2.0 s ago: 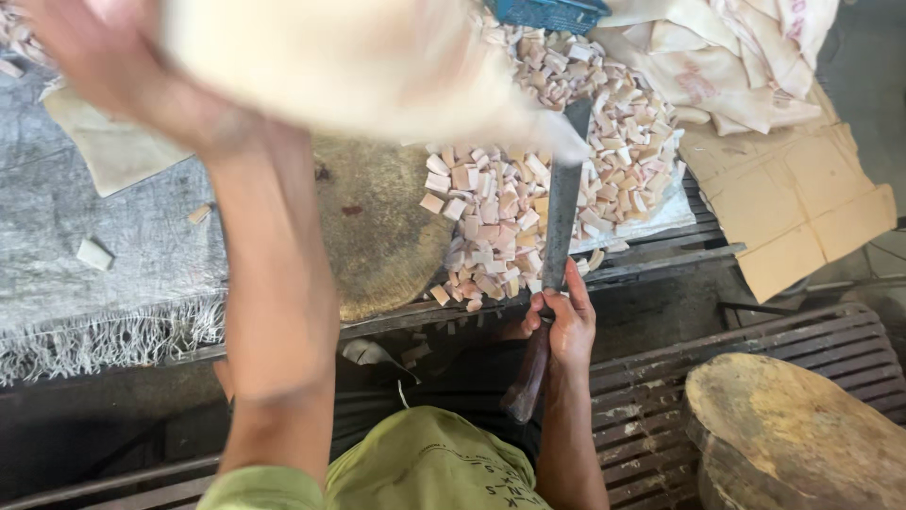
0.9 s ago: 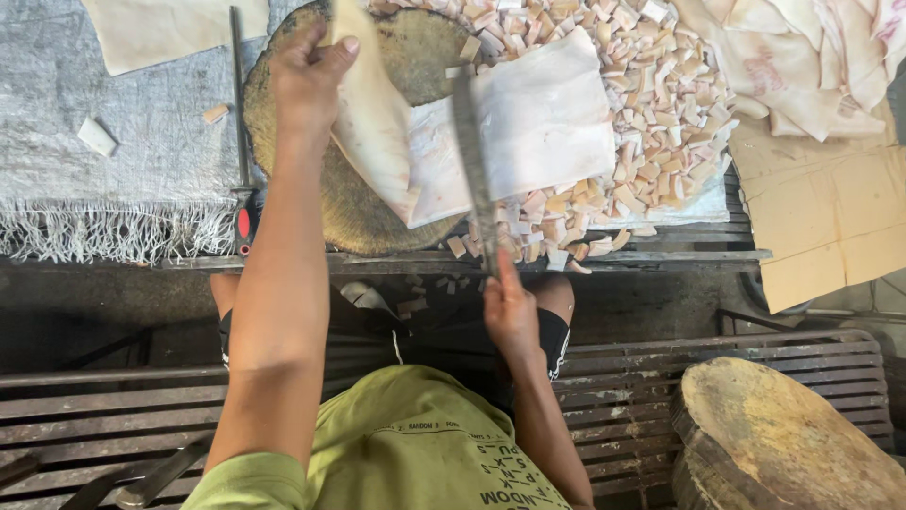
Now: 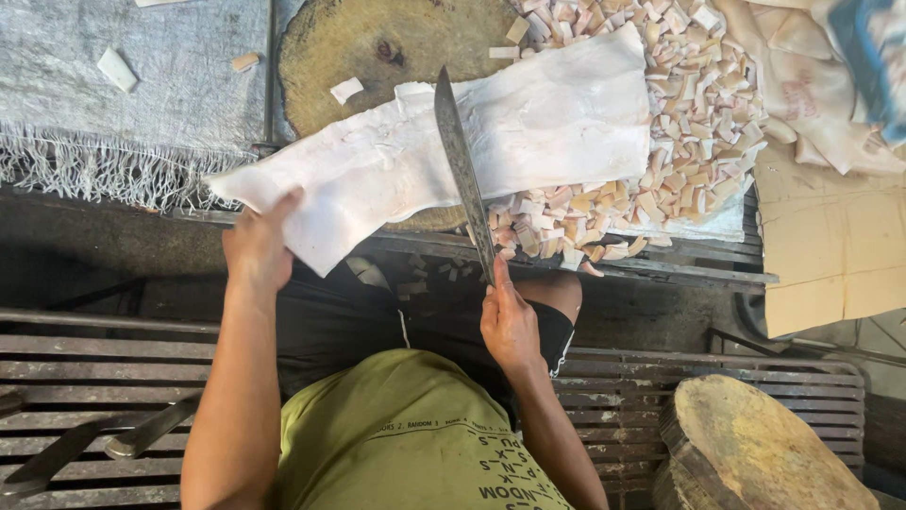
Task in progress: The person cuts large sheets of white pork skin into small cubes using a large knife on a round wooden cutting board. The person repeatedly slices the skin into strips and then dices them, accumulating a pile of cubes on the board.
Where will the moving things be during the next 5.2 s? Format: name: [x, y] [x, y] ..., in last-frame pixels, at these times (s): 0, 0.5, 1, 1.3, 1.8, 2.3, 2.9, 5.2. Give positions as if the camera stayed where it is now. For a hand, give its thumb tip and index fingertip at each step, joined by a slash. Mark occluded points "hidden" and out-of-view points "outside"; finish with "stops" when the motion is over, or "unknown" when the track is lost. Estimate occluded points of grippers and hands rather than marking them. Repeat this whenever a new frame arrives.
large knife: [470, 198] [557, 171] [469, 204] [453, 172] [693, 149] [517, 200] [578, 236] [551, 225]
large pork skin sheet: [446, 149] [443, 147] [445, 146] [446, 155] [452, 156] [548, 123] [548, 123] hidden
folded pork skin piece: hidden hidden hidden hidden hidden [330, 171] [389, 145] [432, 84]
left hand: [299, 194]/[287, 187] [316, 199]/[288, 162] [308, 213]/[282, 181] [301, 224]/[280, 188] [301, 227]/[281, 191] [350, 184]/[330, 139] [365, 156]/[339, 116] unknown
right hand: [491, 294]/[501, 256] [543, 285]/[568, 256] [497, 309]/[507, 264] [478, 278]/[488, 240] [505, 262]/[533, 237] [503, 285]/[527, 242] [549, 300]/[578, 265] [526, 289]/[553, 261]

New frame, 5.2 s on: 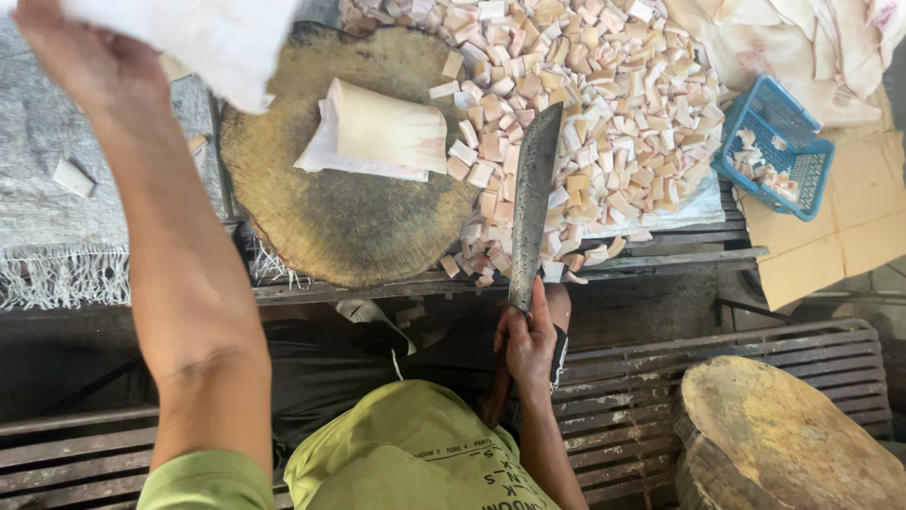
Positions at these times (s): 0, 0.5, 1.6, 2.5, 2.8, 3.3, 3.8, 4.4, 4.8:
large knife: [528, 241] [495, 225] [512, 230] [439, 191] [456, 187] [486, 181] [424, 219] [434, 190] [469, 171]
folded pork skin piece: [379, 132] [379, 132] [422, 65] [383, 212] [383, 207] [345, 243] [352, 247] [374, 220] [376, 220]
right hand: [513, 308]/[537, 275] [491, 298]/[510, 259] [505, 308]/[527, 267] [500, 313]/[503, 273] [494, 327]/[511, 294] [504, 316]/[524, 279] [472, 319]/[472, 276] [473, 309]/[481, 268] [495, 300]/[507, 265]

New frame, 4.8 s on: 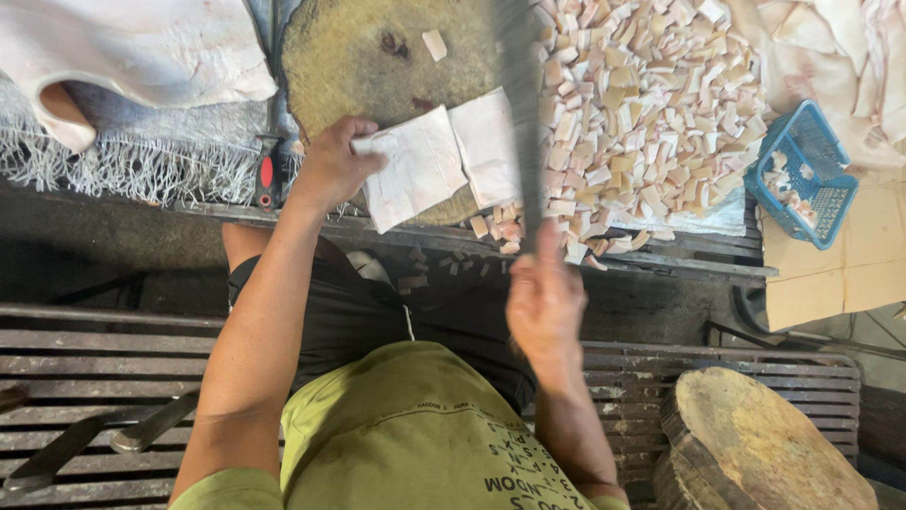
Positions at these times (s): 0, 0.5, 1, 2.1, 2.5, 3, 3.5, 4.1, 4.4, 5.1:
large knife: [524, 127] [461, 163] [746, 214] [441, 205] [453, 168] [436, 197] [428, 173] [552, 223] [539, 234] [540, 232]
folded pork skin piece: [413, 167] [402, 175] [421, 171] [411, 196] [411, 180] [415, 192] [409, 183] hidden hidden hidden
bunch of pork skin strips: hidden hidden hidden hidden hidden [453, 159] [453, 159] [445, 187] [437, 186] [375, 55]
left hand: [382, 160]/[370, 129] [386, 159]/[374, 130] [384, 159]/[374, 133] [378, 190]/[406, 156] [391, 200]/[391, 154] [412, 184]/[391, 144] [414, 179]/[389, 150] [401, 224]/[479, 163] [408, 194]/[447, 171] [417, 89]/outside
right hand: [522, 265]/[544, 227] [486, 274]/[495, 230] [525, 259]/[551, 219] [467, 279]/[477, 234] [483, 287]/[493, 242] [467, 305]/[475, 263] [460, 286]/[469, 237] [531, 307]/[556, 267] [524, 315]/[550, 280] [525, 307]/[549, 273]

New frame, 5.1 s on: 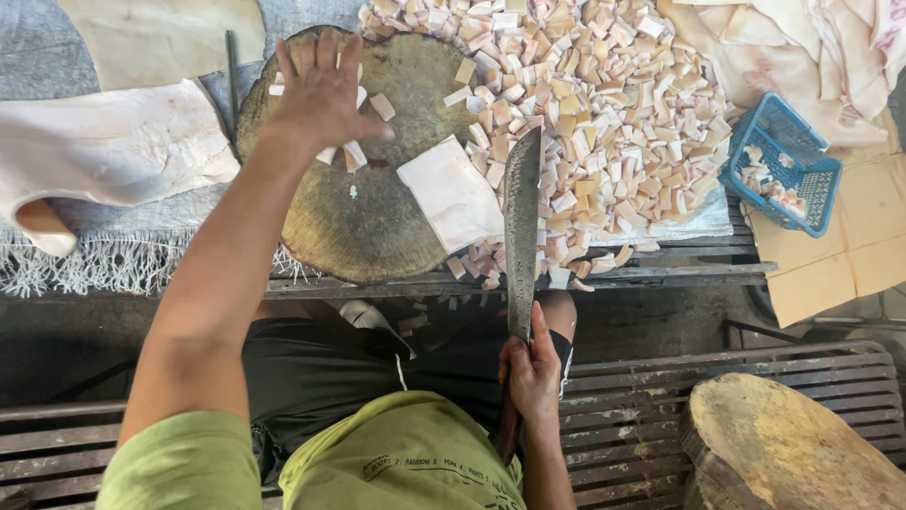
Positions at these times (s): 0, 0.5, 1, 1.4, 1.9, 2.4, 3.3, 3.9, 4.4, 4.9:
large knife: [521, 262] [528, 263] [543, 256] [462, 226] [517, 181] [429, 217] [448, 211] [408, 222] [421, 229] [629, 168]
square pork skin piece: [452, 194] [452, 194] [459, 205] [390, 244] [387, 246] [387, 249] [380, 241] [383, 249] [383, 253] [383, 240]
bunch of pork skin strips: [328, 125] [316, 99] [328, 113] stops
left hand: [377, 146]/[350, 41] [364, 156]/[373, 91] [453, 179]/[429, 143] [368, 255]/[337, 227] [373, 258]/[327, 226] [379, 256]/[343, 223] [371, 249]/[354, 221] [371, 249]/[345, 218] [372, 249]/[350, 218] [364, 249]/[340, 226]
right hand: [517, 340]/[537, 302] [521, 338]/[544, 302] [527, 336]/[552, 302] [489, 331]/[500, 289] [520, 322]/[536, 289] [472, 320]/[476, 278] [487, 317]/[490, 273] [468, 320]/[462, 278] [473, 327]/[469, 282] [551, 318]/[584, 292]

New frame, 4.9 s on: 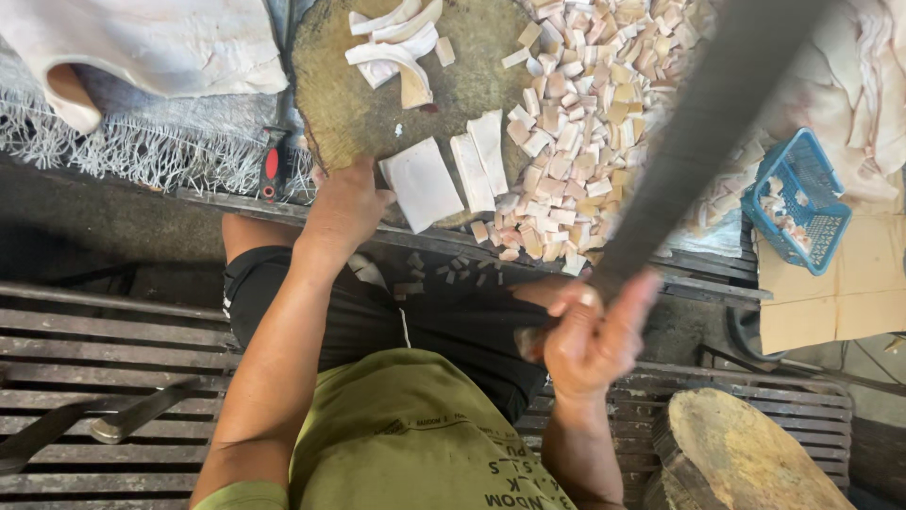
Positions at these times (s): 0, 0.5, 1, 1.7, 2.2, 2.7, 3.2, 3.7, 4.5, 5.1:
large knife: [687, 156] [506, 191] [571, 225] [546, 226] [525, 215] [521, 204] [482, 189] [470, 190] [586, 174] [451, 195]
bunch of pork skin strips: [478, 162] [478, 162] [462, 188] [436, 129] [427, 82] stops
pork skin strip: hidden hidden hidden hidden outside [454, 200] [440, 203] [434, 205] [445, 202] [435, 204]
left hand: [390, 195]/[371, 167] [395, 206]/[434, 143] [399, 204]/[505, 172] [397, 129]/[426, 120] outside [443, 218]/[452, 185] [412, 228]/[420, 192] [393, 219]/[414, 200] [411, 218]/[431, 199] [411, 216]/[427, 201]
right hand: [572, 292]/[615, 269] [509, 284]/[529, 240] [536, 306]/[568, 272] [522, 306]/[548, 269] [508, 294]/[533, 258] [510, 304]/[536, 266] [500, 299]/[519, 257] [496, 302]/[513, 257] [524, 307]/[554, 275] [486, 309]/[503, 266]

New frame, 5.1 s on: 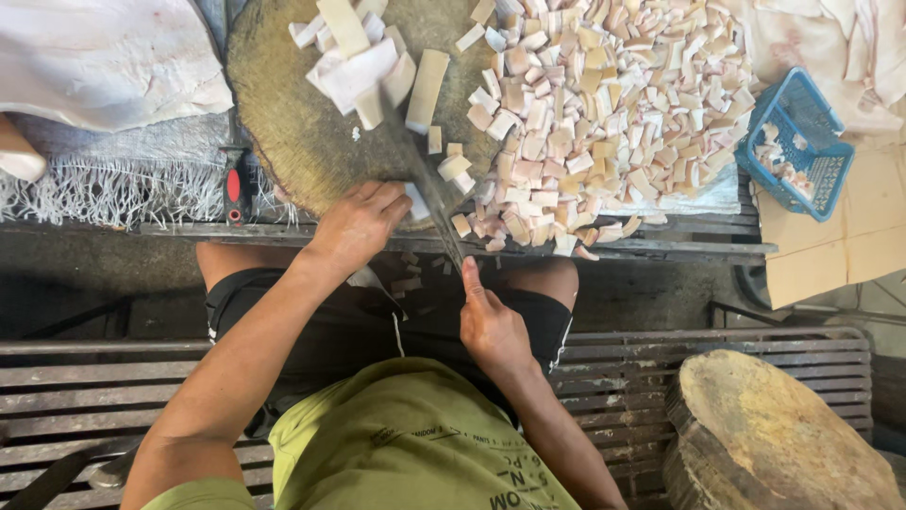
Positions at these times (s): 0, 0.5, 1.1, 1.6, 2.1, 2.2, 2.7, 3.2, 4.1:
large knife: [428, 191] [556, 176] [437, 218] [501, 170] [464, 188] [499, 155] [502, 155] [528, 159] [496, 164]
pork skin strip: [426, 91] [434, 69] [312, 77] [428, 196] [418, 199] [420, 196] [424, 195] [420, 195] hidden
left hand: [390, 218]/[404, 200] [430, 91]/[421, 61] [317, 94]/[318, 72] [405, 223]/[419, 191] [399, 222]/[397, 194] [400, 221]/[398, 195] [412, 215]/[407, 197] [414, 219]/[406, 198] [386, 132]/[367, 95]
right hand: [480, 302]/[490, 258] [537, 278]/[562, 235] [490, 312]/[492, 270] [517, 269]/[530, 228] [496, 289]/[505, 242] [517, 288]/[535, 247] [518, 292]/[540, 250] [519, 294]/[539, 257] [521, 268]/[524, 232]

